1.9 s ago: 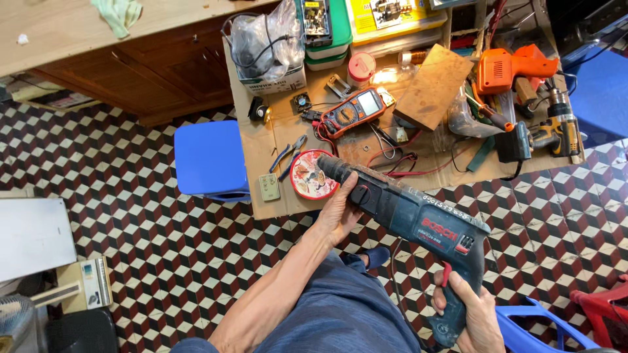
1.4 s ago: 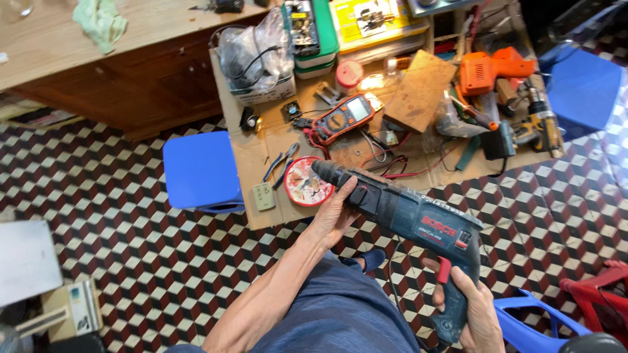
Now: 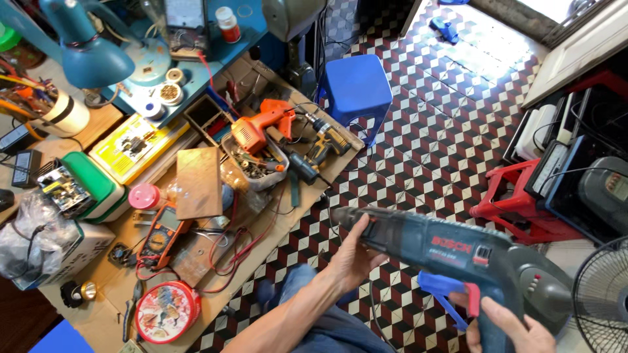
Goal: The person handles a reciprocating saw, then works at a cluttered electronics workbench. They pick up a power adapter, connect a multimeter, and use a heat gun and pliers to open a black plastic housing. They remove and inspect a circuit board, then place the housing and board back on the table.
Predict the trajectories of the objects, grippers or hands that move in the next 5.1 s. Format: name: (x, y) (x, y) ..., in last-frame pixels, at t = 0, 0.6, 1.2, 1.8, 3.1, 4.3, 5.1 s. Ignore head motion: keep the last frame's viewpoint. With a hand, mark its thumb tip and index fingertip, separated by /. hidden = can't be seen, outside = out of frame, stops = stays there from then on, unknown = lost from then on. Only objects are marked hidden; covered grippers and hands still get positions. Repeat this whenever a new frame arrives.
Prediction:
Bosch rotary hammer drill: (442, 245) (486, 186) (482, 154) (418, 130) (392, 131) stops
white plug with black cord: hidden hidden hidden hidden outside (470, 51) (553, 13)
left hand: (365, 219)/(381, 226) (377, 163)/(386, 180) (384, 153)/(383, 167) (376, 162)/(373, 172) outside outside (437, 47)/(431, 57)
right hand: (493, 307)/(481, 291) (553, 140)/(530, 152) (549, 103)/(530, 107) (516, 44)/(513, 43) outside (475, 45)/(470, 57) outside

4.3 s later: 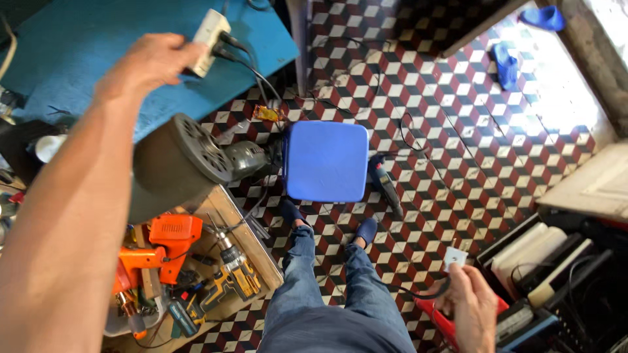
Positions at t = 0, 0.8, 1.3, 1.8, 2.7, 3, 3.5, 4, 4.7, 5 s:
white plug with black cord: (454, 259) (592, 297) outside (533, 231) (590, 108) (460, 252) (424, 267) (429, 288) (425, 282) (424, 266)
left hand: (204, 45)/(190, 45) (406, 246)/(399, 245) (555, 249)/(561, 254) (325, 274)/(325, 262) (282, 336)/(285, 331) outside (290, 335)/(289, 329) (422, 293)/(422, 281) (427, 283)/(422, 276) (407, 270)/(401, 264)
right hand: (458, 267)/(446, 271) outside outside (519, 228)/(518, 223) outside/(627, 139) (445, 250)/(441, 248) (418, 275)/(416, 270) (429, 301)/(428, 308) (425, 296)/(428, 292) (428, 280)/(434, 271)

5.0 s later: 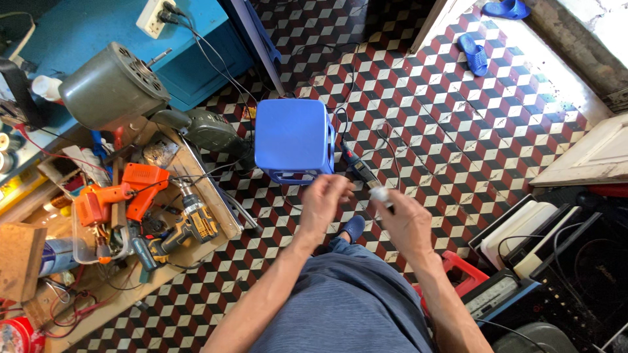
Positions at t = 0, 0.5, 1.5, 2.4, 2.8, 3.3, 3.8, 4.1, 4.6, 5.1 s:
white plug with black cord: (379, 195) (405, 187) hidden hidden hidden hidden hidden hidden hidden hidden
flat wooden block: (19, 262) (19, 262) (19, 262) (19, 262) (19, 262) (39, 224) (60, 233) (108, 232) (106, 197) (82, 198)
left hand: (344, 178)/(348, 182) (288, 223)/(294, 226) (231, 210)/(267, 191) (164, 270)/(179, 260) (112, 235)/(127, 231) (74, 226)/(91, 214) (60, 235)/(82, 220) (70, 239)/(92, 227) (75, 205)/(93, 197) (68, 204)/(83, 196)
right hand: (377, 204)/(384, 195) (404, 188)/(401, 189) (287, 214)/(293, 181) (137, 230)/(152, 238) (150, 193)/(165, 201) (171, 177)/(186, 178) (129, 201)/(149, 208) (114, 218)/(141, 216) (137, 173)/(158, 175) (109, 181)/(124, 159)

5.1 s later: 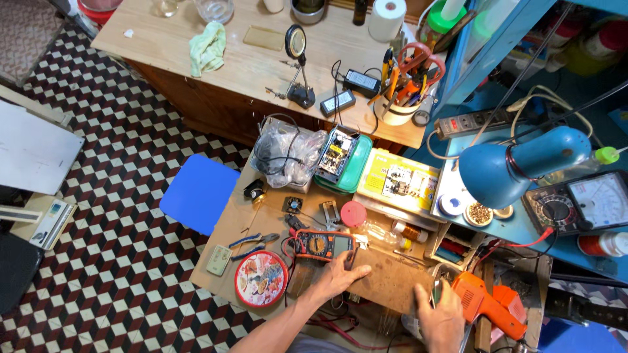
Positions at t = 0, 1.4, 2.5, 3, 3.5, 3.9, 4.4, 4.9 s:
flat wooden block: (391, 280) (391, 281) hidden hidden (378, 273) stops
black power adapter with label: (337, 102) (337, 102) (336, 108) (321, 98) (310, 81) outside (202, 23) (270, 221)
left hand: (368, 267)/(360, 252) (348, 164)/(337, 147) (322, 113)/(322, 102) (327, 111)/(312, 101) (308, 102)/(303, 74) (293, 27)/outside (215, 104)/(183, 55) (268, 245)/(263, 220)
right hand: (418, 286)/(443, 279) (364, 295)/(388, 256) (372, 285)/(394, 259) (380, 283)/(397, 260) (376, 272)/(390, 251) (376, 267)/(385, 248) (366, 126)/(330, 141) outside

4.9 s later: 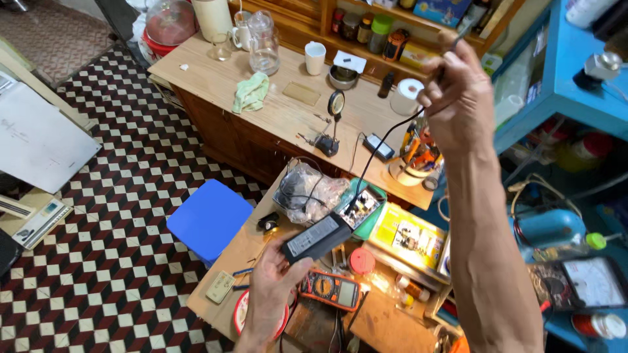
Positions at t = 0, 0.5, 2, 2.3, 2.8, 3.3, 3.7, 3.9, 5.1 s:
black power adapter with label: (317, 238) (362, 243) (404, 316) (407, 315) (409, 313) (404, 311) stops
left hand: (305, 261)/(298, 237) (348, 237)/(349, 224) (396, 317)/(392, 296) (395, 304)/(387, 291) (396, 308)/(385, 291) (384, 295)/(386, 289) (379, 295)/(384, 289) (379, 297)/(382, 289) (388, 333)/(416, 290)

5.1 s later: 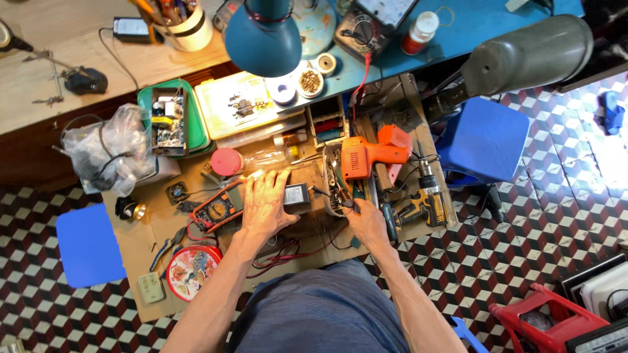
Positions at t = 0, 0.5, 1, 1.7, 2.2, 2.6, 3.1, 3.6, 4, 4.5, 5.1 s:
orange and black screwdriver: (339, 200) (355, 185) outside (162, 14) hidden hidden hidden hidden hidden hidden hidden
black and red trigger switch: (188, 207) (188, 207) (188, 207) (188, 207) (188, 207) (188, 207) (197, 220) (164, 214) (254, 217) (377, 218) (394, 214)
left hand: (297, 220)/(287, 169) (301, 220)/(284, 165) (283, 206)/(248, 173) (162, 265)/(148, 263) (181, 288)/(169, 286) (178, 249)/(175, 243) (191, 225)/(194, 206) (164, 226)/(149, 218) (244, 235)/(235, 220) (369, 248)/(352, 232) (394, 241)/(373, 200)
right hand: (346, 209)/(354, 206) (356, 193)/(366, 176) outside outside (168, 54)/(172, 51) (293, 179)/(298, 154) (381, 245)/(397, 220) (344, 242)/(351, 220) (278, 228)/(285, 205) (370, 224)/(366, 213) (377, 221)/(397, 200)

